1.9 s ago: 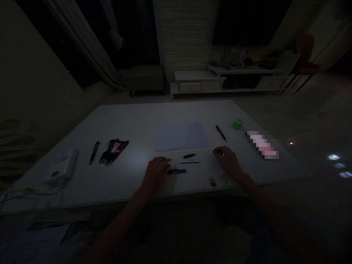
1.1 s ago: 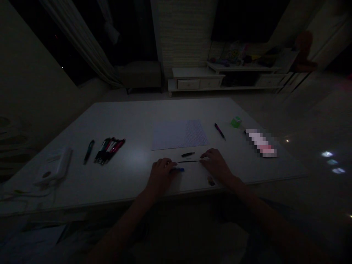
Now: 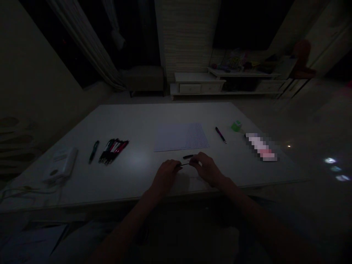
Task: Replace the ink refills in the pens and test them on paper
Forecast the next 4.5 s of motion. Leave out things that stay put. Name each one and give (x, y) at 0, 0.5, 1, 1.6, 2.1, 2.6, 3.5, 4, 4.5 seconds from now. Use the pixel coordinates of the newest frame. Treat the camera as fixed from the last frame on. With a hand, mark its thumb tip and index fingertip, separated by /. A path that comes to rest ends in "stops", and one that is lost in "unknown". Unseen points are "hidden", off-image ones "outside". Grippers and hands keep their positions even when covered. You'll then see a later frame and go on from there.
blue pen barrel: (177, 166) (174, 169) (166, 167) (168, 167) (168, 168) (164, 168) (173, 165) stops
thin ink refill: (186, 164) (180, 166) (173, 163) (175, 164) (174, 166) (170, 165) hidden hidden hidden
black pen grip and tip section: (189, 156) (189, 156) (189, 156) hidden hidden (188, 160) (186, 162) stops
left hand: (181, 168)/(182, 166) (177, 168)/(179, 167) (169, 166)/(170, 165) (171, 167)/(172, 167) (171, 170)/(173, 169) (167, 167)/(169, 167) (175, 166)/(177, 157) (176, 168)/(178, 162) (176, 168)/(178, 164)
right hand: (191, 164)/(190, 164) (186, 168)/(185, 161) (189, 161)/(188, 161) (184, 163)/(182, 163) (182, 168)/(178, 160) (191, 161)/(190, 161) (183, 164)/(183, 163) (182, 163)/(183, 165) (181, 163)/(184, 170)

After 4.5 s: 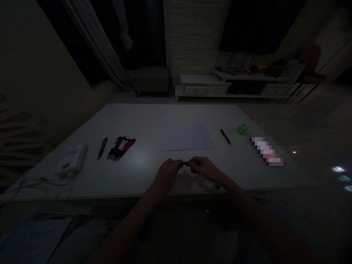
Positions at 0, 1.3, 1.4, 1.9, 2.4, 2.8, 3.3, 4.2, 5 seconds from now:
blue pen barrel: (181, 164) (183, 166) (184, 165) (185, 166) (185, 166) (184, 167) (185, 168) stops
right hand: (188, 163)/(189, 169) (190, 159)/(195, 172) (189, 161)/(194, 171) (191, 159)/(194, 170) (190, 161)/(194, 173) (188, 166)/(191, 174) (190, 162)/(193, 177) (190, 166)/(194, 173) (188, 169)/(192, 182)

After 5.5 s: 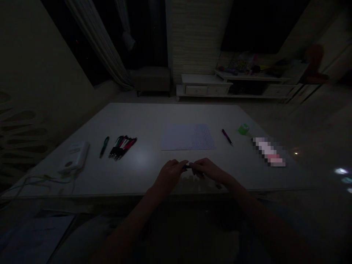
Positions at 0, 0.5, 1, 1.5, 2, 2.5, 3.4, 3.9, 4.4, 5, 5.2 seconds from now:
blue pen barrel: (186, 166) (186, 161) (186, 160) (186, 161) (224, 140) (222, 139) (209, 135) (209, 135) (208, 138) (206, 135) (208, 132)
black pen grip and tip section: hidden (198, 158) (198, 158) (195, 166) (209, 155) (208, 154) (196, 142) (196, 142) (198, 142) (197, 143) (204, 142)
left hand: (186, 169)/(189, 162) (182, 163)/(184, 160) (183, 164)/(184, 160) (185, 165)/(186, 153) (183, 165)/(186, 157) (184, 163)/(184, 153) stops
right hand: (190, 164)/(195, 175) (196, 159)/(200, 167) (196, 155)/(199, 165) (194, 168)/(191, 167) (229, 132)/(226, 148) (228, 131)/(221, 144) (200, 132)/(195, 140) (200, 134)/(196, 139) (196, 141)/(194, 142) (196, 140)/(194, 143) (202, 137)/(205, 131)

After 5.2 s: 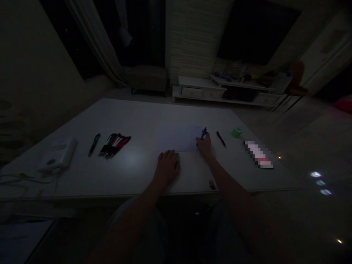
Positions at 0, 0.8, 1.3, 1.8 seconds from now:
blue pen barrel: (203, 133) (231, 135) (214, 136) (206, 135)
black pen grip and tip section: (199, 143) (213, 143) (220, 142) (211, 142)
left hand: (178, 163)/(179, 155) (176, 162)/(178, 155) (176, 163)/(178, 156) (160, 150)/(163, 146)
right hand: (198, 139)/(200, 132) (227, 138)/(231, 132) (219, 143)/(219, 140) (209, 143)/(210, 140)

